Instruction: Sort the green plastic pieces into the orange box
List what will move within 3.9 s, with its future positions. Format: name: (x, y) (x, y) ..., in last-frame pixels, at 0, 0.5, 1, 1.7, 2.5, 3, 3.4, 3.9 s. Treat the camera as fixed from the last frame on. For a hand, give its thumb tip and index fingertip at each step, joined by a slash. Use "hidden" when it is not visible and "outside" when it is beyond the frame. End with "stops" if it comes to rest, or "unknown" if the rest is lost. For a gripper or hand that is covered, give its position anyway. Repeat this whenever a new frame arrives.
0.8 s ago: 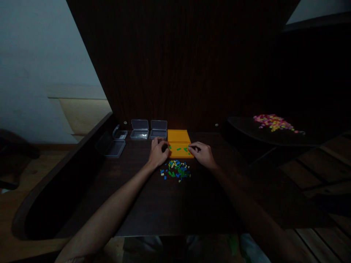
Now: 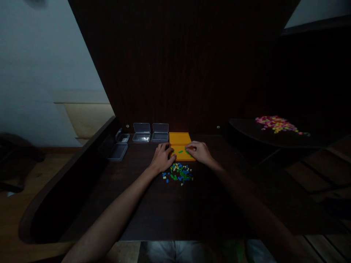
left hand: (175, 155)/(174, 152) (173, 155)/(174, 151) (171, 155)/(173, 152) (172, 150)/(173, 152) (172, 148)/(174, 149) (170, 160)/(172, 156) (173, 160)/(174, 155) (180, 157)/(181, 151)
right hand: (188, 149)/(185, 149) (185, 148)/(182, 148) (180, 177)/(175, 176) (174, 178)/(169, 176) (174, 177)/(168, 177) (173, 177)/(168, 179) (175, 166)/(171, 168) (181, 153)/(179, 152)

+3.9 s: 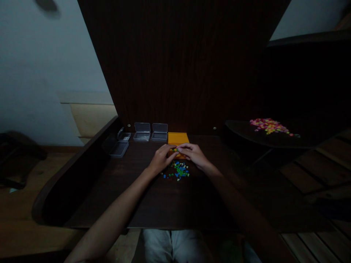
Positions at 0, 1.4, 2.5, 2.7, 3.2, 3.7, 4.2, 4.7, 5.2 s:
left hand: (177, 153)/(178, 149) (176, 146)/(178, 147) (173, 171)/(179, 169) (174, 170)/(178, 169) (173, 170)/(176, 170) (173, 172)/(175, 173) (174, 166)/(175, 168) (172, 157)/(173, 158) (171, 155)/(172, 155)
right hand: (178, 149)/(177, 149) (186, 146)/(183, 147) (182, 171)/(178, 169) (183, 171)/(180, 171) (185, 171)/(182, 169) (184, 177)/(180, 173) (181, 176)/(178, 173) stops

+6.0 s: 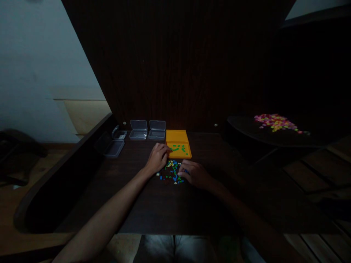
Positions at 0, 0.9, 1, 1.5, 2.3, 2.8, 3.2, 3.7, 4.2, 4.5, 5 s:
left hand: (166, 153)/(172, 153) (166, 157)/(173, 153) (166, 157)/(174, 154) (166, 159)/(174, 155) (163, 157)/(171, 153) (159, 156)/(167, 152) (162, 161)/(165, 162) (162, 165)/(168, 165) (161, 162)/(169, 162) (162, 163)/(170, 163) (163, 164)/(165, 164)
right hand: (179, 173)/(180, 174) (182, 177)/(176, 174) (182, 177)/(177, 174) (181, 176)/(178, 176) (181, 154)/(180, 154) (182, 150)/(178, 150) (183, 156)/(178, 154) (176, 167)/(169, 161) (173, 170)/(166, 163) (172, 169)/(167, 162) (172, 169)/(167, 167)

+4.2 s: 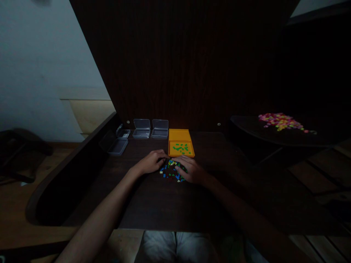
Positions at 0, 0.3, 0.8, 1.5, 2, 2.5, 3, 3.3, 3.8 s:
left hand: (164, 160)/(172, 160) (165, 161)/(173, 161) (166, 162)/(168, 162) (165, 158)/(165, 160) (172, 150)/(174, 152) (166, 167)/(170, 167) (164, 167)/(168, 169) stops
right hand: (176, 168)/(170, 161) (175, 167)/(170, 160) (175, 168)/(171, 165) (174, 167)/(170, 164) (174, 165)/(172, 166) (175, 167)/(173, 167) (175, 169)/(174, 171) (175, 169)/(174, 171) (177, 162)/(178, 165)

